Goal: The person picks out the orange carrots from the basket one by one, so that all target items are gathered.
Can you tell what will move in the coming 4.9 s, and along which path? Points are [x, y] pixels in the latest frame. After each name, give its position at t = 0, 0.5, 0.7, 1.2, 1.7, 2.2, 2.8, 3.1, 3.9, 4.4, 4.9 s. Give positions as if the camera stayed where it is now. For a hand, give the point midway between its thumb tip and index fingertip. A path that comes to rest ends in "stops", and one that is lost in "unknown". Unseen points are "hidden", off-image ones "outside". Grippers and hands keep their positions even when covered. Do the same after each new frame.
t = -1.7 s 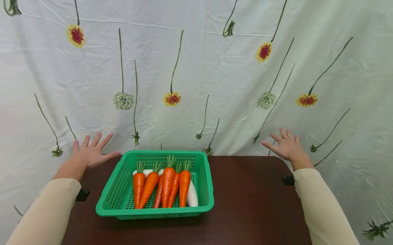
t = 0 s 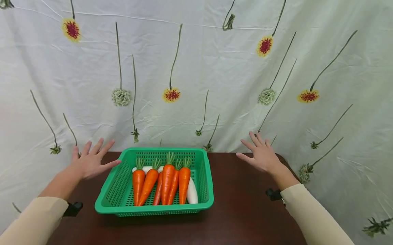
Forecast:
right hand: [232, 147] [220, 152] [217, 152] [204, 160] [191, 166] [185, 166] [177, 165] [176, 164] [173, 166] [173, 170] [173, 172]

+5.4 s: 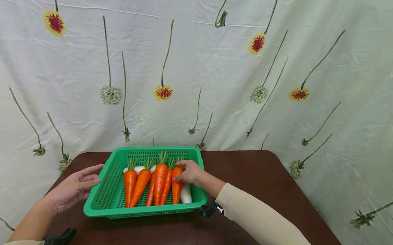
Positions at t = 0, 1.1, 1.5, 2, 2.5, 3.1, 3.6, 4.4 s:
orange carrot: [177, 182] [177, 181] [178, 179] [181, 173] [188, 169] [200, 166] [208, 169] [216, 176]
right hand: [167, 172] [167, 170] [167, 168] [173, 160] [180, 155] [193, 151] [201, 155] [208, 163]

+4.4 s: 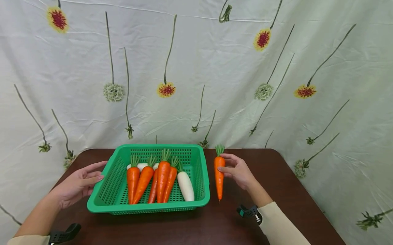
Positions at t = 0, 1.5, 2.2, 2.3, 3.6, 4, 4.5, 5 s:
orange carrot: [219, 175] [223, 183] stops
right hand: [211, 162] [213, 172] [214, 171] [214, 171] [215, 165] [210, 161] [199, 159] [188, 157]

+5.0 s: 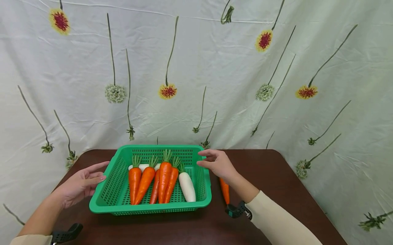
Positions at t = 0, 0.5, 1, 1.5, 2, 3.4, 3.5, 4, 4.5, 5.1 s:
right hand: [190, 158] [180, 160] [169, 161] [164, 163] [160, 165] [153, 167] [154, 167] [154, 167] [155, 164] [157, 157]

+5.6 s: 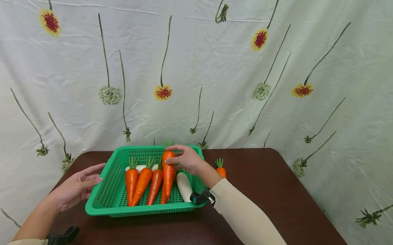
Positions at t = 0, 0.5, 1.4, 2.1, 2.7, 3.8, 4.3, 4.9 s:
orange carrot: [169, 170] [173, 167] [186, 166] [199, 166] [212, 168] [228, 176] [232, 179] [233, 181]
right hand: [158, 155] [163, 153] [178, 151] [192, 152] [205, 153] [219, 164] [223, 167] [224, 169]

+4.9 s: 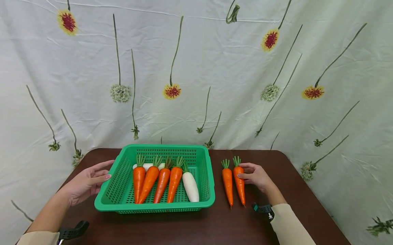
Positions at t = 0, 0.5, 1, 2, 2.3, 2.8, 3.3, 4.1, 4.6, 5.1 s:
right hand: [230, 170] [228, 172] [228, 172] [231, 171] [230, 170] [225, 167] [211, 164] [190, 165] [179, 169] [174, 168]

